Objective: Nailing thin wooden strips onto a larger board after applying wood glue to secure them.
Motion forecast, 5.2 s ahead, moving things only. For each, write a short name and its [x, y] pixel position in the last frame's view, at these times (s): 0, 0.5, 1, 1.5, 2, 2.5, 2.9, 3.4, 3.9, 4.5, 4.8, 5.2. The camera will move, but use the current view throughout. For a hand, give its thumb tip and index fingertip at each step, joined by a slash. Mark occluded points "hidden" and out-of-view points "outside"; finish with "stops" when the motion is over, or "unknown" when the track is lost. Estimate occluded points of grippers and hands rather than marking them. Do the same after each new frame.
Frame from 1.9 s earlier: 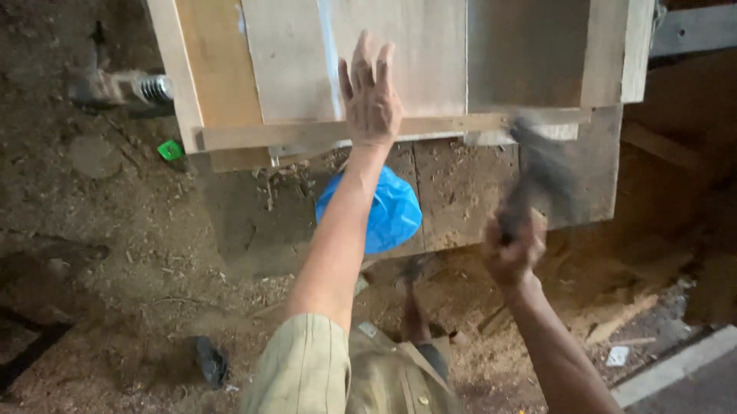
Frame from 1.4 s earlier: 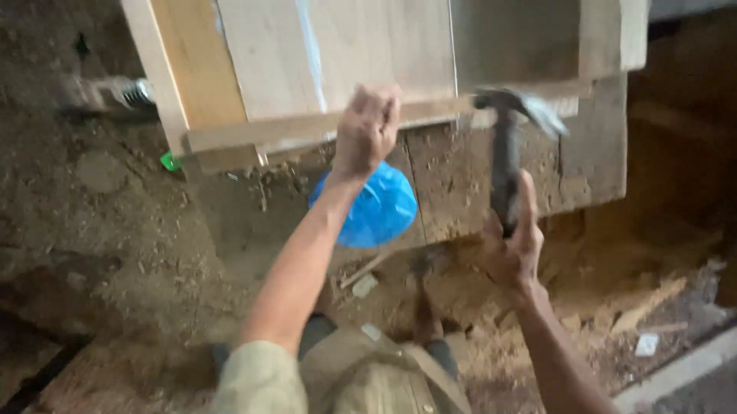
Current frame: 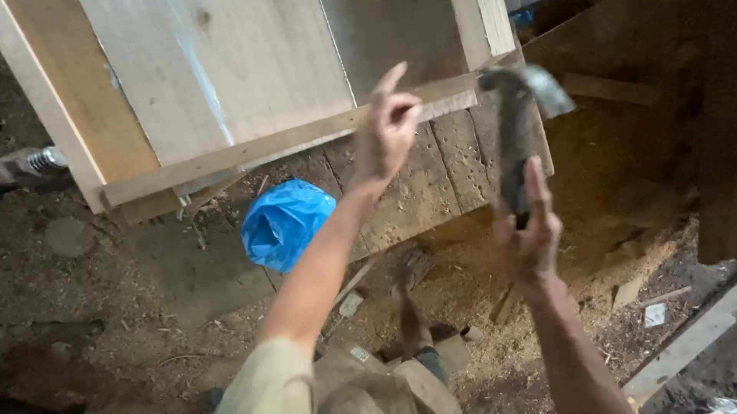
claw hammer with dark handle: [515, 136] [500, 104] [508, 97] [480, 132] [491, 308] [479, 290] [478, 123] [588, 86] [446, 120] [495, 280] [467, 332] [455, 323]
left hand: [413, 106]/[395, 70] [455, 84]/[447, 46] [376, 66]/[376, 23] [386, 111]/[381, 87] [409, 141]/[408, 129] [410, 160]/[399, 142] [415, 85]/[403, 57] [373, 98]/[358, 43] [377, 101]/[362, 45] [357, 168]/[352, 163] [376, 189]/[370, 176] [388, 199]/[386, 199]
right hand: [503, 195]/[529, 158] [502, 167]/[525, 116] [510, 161]/[530, 122] [474, 178]/[499, 148] [472, 344]/[487, 330] [471, 334]/[482, 304] [476, 190]/[501, 150] [524, 141]/[524, 146] [453, 185]/[464, 136] [470, 321]/[481, 311] [456, 364]/[463, 369] [448, 357]/[452, 356]

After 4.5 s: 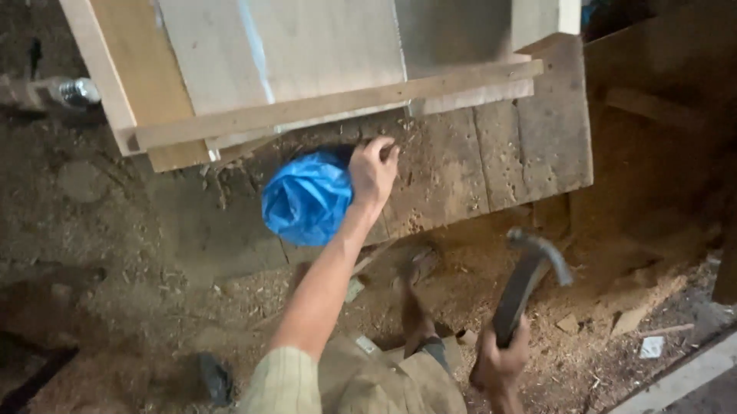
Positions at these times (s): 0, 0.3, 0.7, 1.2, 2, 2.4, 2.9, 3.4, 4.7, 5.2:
claw hammer with dark handle: [521, 285] [476, 333] [467, 323] [436, 296] [55, 104] [159, 121] [308, 226] [388, 278] [217, 137] [231, 149]
left hand: [397, 148]/[392, 142] [412, 173]/[408, 159] [421, 186]/[418, 185] [239, 175]/[252, 167] [133, 152]/[68, 141] [114, 159]/[102, 164] [151, 206]/[160, 205] [255, 187]/[250, 167] [165, 115]/[118, 69] [164, 115]/[118, 70]
right hand: [488, 322]/[501, 314] [461, 363]/[466, 370] [455, 355]/[458, 355] [422, 344]/[445, 319] [140, 203]/[102, 170] [200, 197]/[174, 186] [284, 275]/[293, 251] [367, 321]/[376, 319] [245, 199]/[238, 157] [264, 206]/[266, 169]

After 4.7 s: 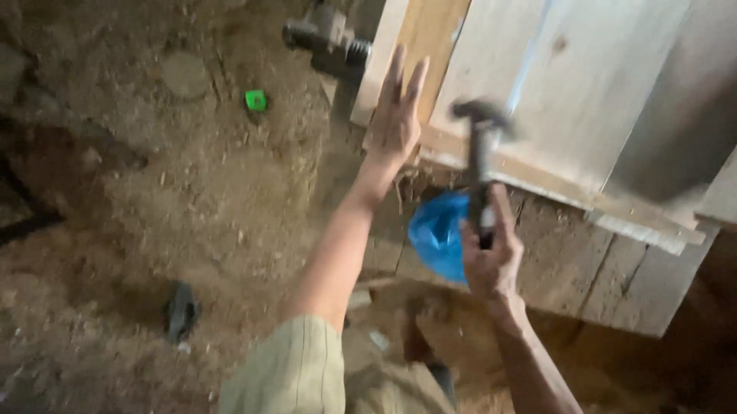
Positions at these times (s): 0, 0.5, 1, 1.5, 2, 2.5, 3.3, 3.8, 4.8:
claw hammer with dark handle: [481, 163] [462, 170] [537, 329] [514, 320] [513, 322] [512, 320] [510, 319] [534, 307] [555, 200]
left hand: [395, 99]/[422, 56] [409, 104]/[421, 57] [450, 231]/[451, 238] [458, 243]/[455, 230] [443, 241]/[454, 229] [518, 200]/[508, 192] [504, 198]/[497, 196] [549, 188]/[557, 178] [521, 111]/[535, 75]
right hand: [465, 222]/[493, 190] [462, 231]/[485, 203] [507, 341]/[509, 347] [497, 336]/[499, 345] [497, 338]/[499, 345] [497, 339]/[499, 341] [500, 340]/[500, 337] [529, 342]/[542, 329] [564, 252]/[588, 222]

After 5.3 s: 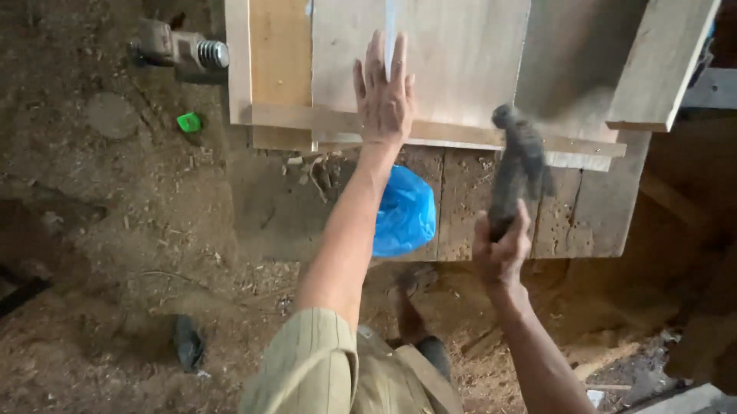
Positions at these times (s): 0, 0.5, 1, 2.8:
claw hammer with dark handle: [510, 178] [469, 298] [495, 238] [495, 238]
left hand: [407, 76]/[399, 37] [438, 148]/[430, 124] [444, 200]/[439, 174] [263, 330]/[265, 288]
right hand: [480, 214]/[504, 190] [457, 320]/[464, 312] [520, 235]/[533, 236] unknown

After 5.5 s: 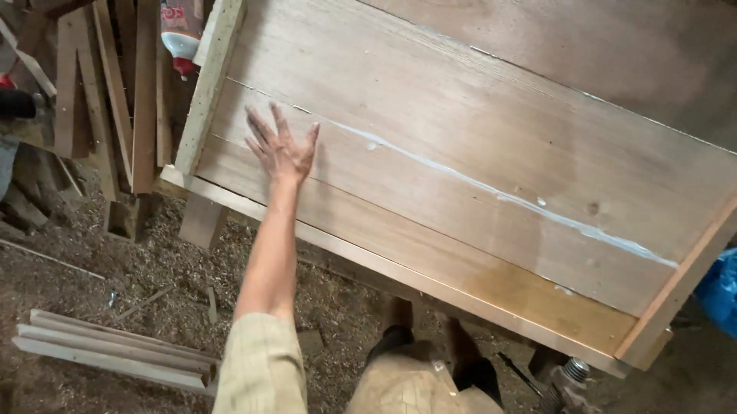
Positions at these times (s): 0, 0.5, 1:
left hand: [328, 130]/[278, 104] [465, 271]/[463, 236] [338, 223]/[306, 195]

